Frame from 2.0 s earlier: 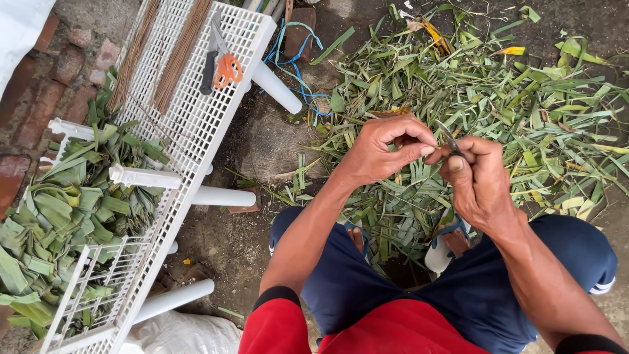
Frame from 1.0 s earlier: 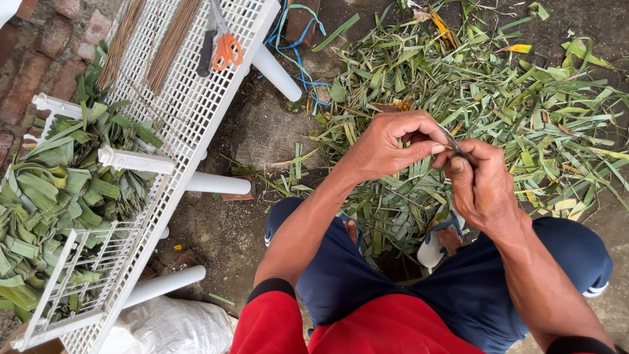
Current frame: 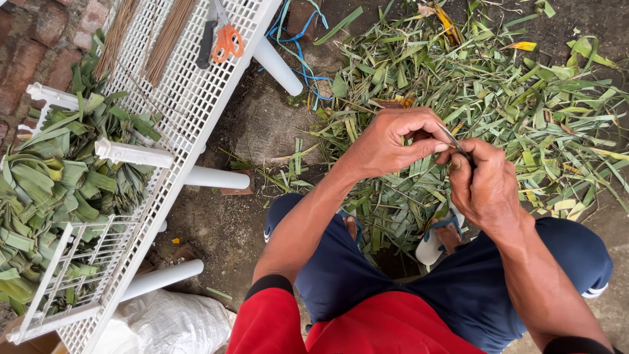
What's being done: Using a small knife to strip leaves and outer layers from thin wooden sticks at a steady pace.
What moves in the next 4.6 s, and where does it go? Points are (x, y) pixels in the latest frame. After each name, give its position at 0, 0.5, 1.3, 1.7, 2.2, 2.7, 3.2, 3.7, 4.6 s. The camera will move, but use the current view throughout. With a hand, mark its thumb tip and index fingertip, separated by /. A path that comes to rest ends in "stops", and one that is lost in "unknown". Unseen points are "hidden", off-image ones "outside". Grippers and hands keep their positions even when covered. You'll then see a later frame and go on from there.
small black-handled knife: (458, 147) (454, 148) (442, 158) (452, 153) (455, 147) stops
thin split wooden stick: (450, 147) (447, 148) (431, 151) (444, 148) stops
left hand: (439, 148)/(443, 145) (436, 150)/(441, 147) (438, 150)/(443, 145) (439, 150)/(443, 146) (438, 149)/(442, 146) (438, 147)/(443, 146) (438, 146)/(443, 145) (437, 147)/(441, 145) (440, 156)/(453, 137)

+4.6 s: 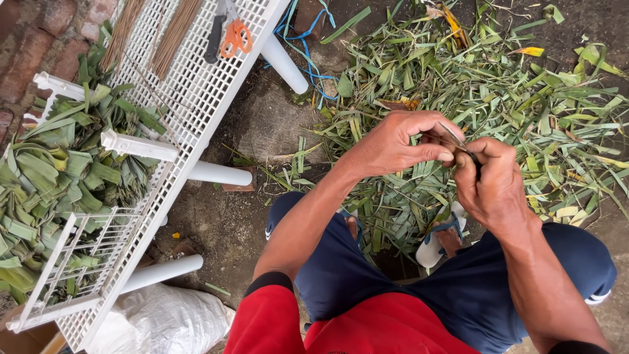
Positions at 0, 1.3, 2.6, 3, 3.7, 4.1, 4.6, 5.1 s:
small black-handled knife: (462, 147) (460, 139) (454, 137) (454, 141) (451, 140) (446, 141) (461, 136) (463, 134)
thin split wooden stick: (453, 148) (462, 144) (475, 138) (511, 144) (520, 148) (483, 147) (476, 252) (471, 229)
left hand: (446, 158)/(461, 139) (444, 148)/(448, 138) (444, 141)/(447, 132) (444, 141)/(444, 138) (441, 144)/(446, 137) (439, 143)/(442, 135) (432, 122)/(427, 89) (469, 143)/(476, 160)
right hand: (462, 156)/(477, 146) (461, 154)/(473, 130) (454, 153)/(468, 127) (456, 156)/(466, 130) (455, 153)/(465, 128) (449, 157)/(460, 128) (460, 145)/(467, 125) (462, 138)/(466, 120)

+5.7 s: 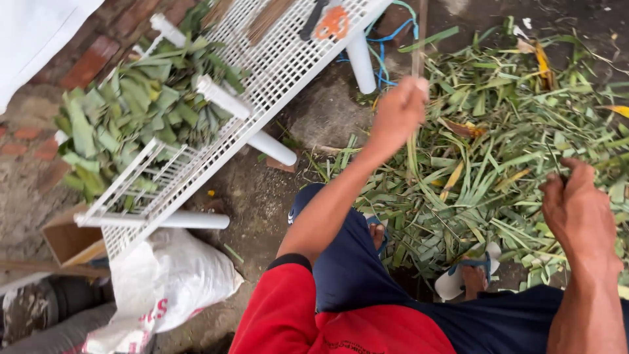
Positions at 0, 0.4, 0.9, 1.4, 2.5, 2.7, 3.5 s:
small black-handled knife: (560, 171) (557, 182) (548, 206) (534, 214) (538, 160) (534, 163) (544, 151)
thin split wooden stick: (421, 49) (225, 26) hidden hidden hidden hidden hidden
thin brown wooden stick: hidden hidden hidden hidden (427, 27) (450, 33) (463, 30)
left hand: (420, 95)/(429, 95) (244, 37)/(243, 49) (237, 33)/(235, 26) (250, 39)/(250, 35) (458, 105)/(459, 98) (479, 120)/(481, 113) (465, 81)/(458, 73)
right hand: (554, 180)/(568, 163) (554, 184)/(559, 174) (541, 214)/(554, 199) (526, 213)/(532, 202) (521, 160)/(500, 155) (513, 160)/(503, 151) (518, 157)/(522, 144)

